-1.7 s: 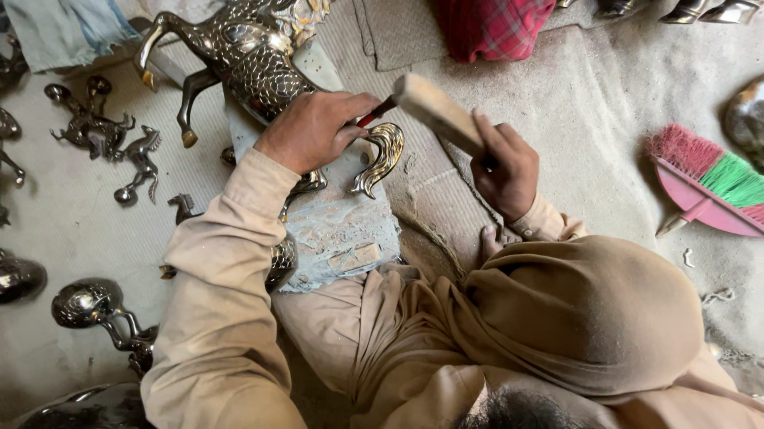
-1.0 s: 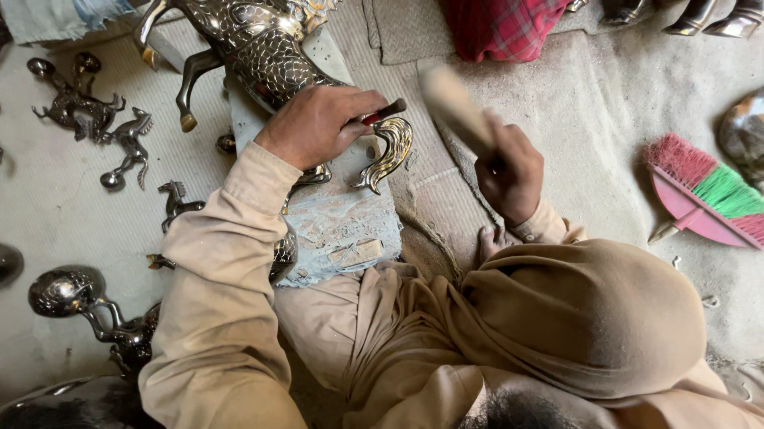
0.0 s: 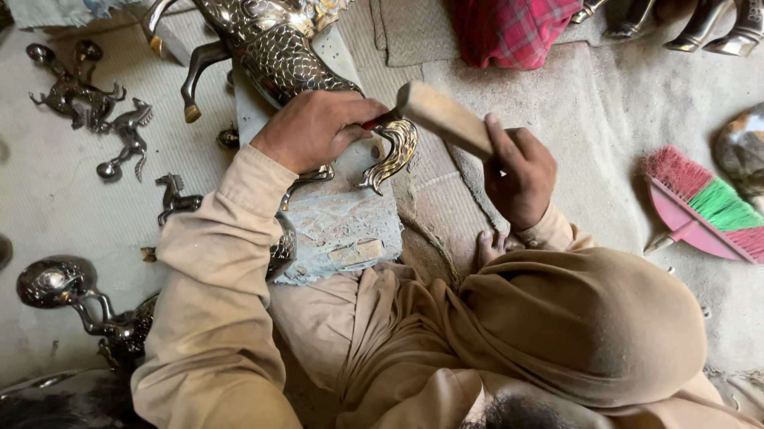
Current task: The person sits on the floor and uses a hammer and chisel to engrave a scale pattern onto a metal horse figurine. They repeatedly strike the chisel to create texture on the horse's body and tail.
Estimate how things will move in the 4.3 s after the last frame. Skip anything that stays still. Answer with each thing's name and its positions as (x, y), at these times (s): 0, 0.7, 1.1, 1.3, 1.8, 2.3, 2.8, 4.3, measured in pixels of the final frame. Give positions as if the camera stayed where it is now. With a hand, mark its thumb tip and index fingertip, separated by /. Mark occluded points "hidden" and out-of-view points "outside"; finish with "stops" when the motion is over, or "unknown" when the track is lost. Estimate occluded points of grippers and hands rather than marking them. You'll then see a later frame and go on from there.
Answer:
wooden block mallet: (456, 124) (467, 126) (461, 122) (446, 123) (455, 123) (465, 122) (469, 108) (425, 91)
small red-handled chisel: (377, 120) (374, 121) (371, 122) (366, 122) (367, 124) (364, 121) hidden (341, 104)
left hand: (372, 135)/(388, 110) (368, 131)/(387, 105) (368, 133)/(381, 108) (366, 132)/(375, 112) (363, 133)/(380, 110) (362, 132)/(373, 106) (356, 133)/(368, 107) (350, 126)/(358, 93)
right hand: (493, 150)/(488, 119) (495, 153)/(497, 116) (493, 145)/(488, 114) (488, 143)/(483, 116) (488, 142)/(487, 108) (490, 143)/(494, 102) (503, 120)/(497, 90) (474, 124)/(459, 78)

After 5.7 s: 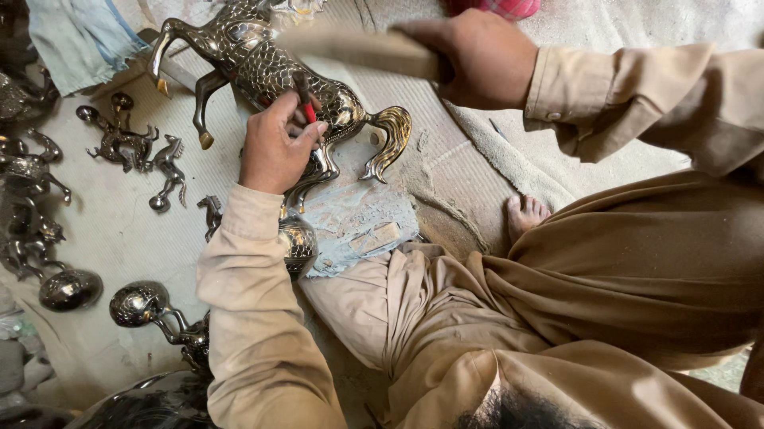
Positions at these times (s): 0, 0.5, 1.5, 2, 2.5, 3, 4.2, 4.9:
wooden block mallet: (376, 54) (365, 46) (365, 60) (372, 70) (368, 84) (363, 57) (384, 76) (422, 48)
small red-handled chisel: (307, 106) (307, 109) (308, 119) (308, 121) (308, 128) (307, 128) (318, 135) (267, 92)
left hand: (324, 124)/(317, 108) (326, 128)/(312, 116) (327, 138)/(315, 122) (326, 141)/(315, 127) (328, 145)/(314, 130) (331, 148)/(316, 133) (335, 153)/(321, 138) (297, 104)/(283, 86)
right hand: (438, 72)/(395, 29) (428, 87)/(384, 31) (427, 101)/(386, 43) (437, 80)/(392, 43) (442, 94)/(391, 54) (430, 102)/(385, 44) (443, 115)/(403, 67) (472, 115)/(456, 56)

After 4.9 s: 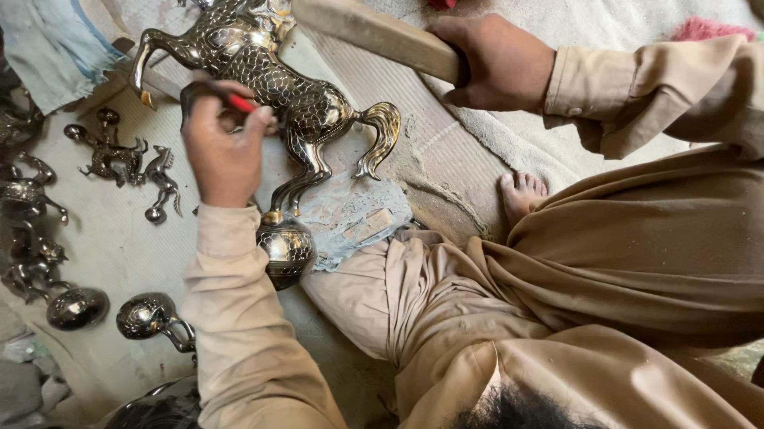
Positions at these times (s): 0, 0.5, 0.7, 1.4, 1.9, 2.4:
wooden block mallet: (388, 38) (392, 69) (392, 77) (392, 94) (395, 72) (390, 73)
small red-handled chisel: (235, 100) (308, 114) (310, 116) (317, 126) (319, 119) (321, 117)
left hand: (268, 109)/(250, 92) (325, 129)/(311, 101) (327, 134)/(313, 105) (330, 131)/(317, 115) (331, 133)/(319, 103) (329, 132)/(324, 95)
right hand: (447, 102)/(423, 43) (438, 113)/(422, 66) (439, 116)/(413, 61) (445, 114)/(410, 60) (443, 102)/(414, 45) (438, 105)/(410, 49)

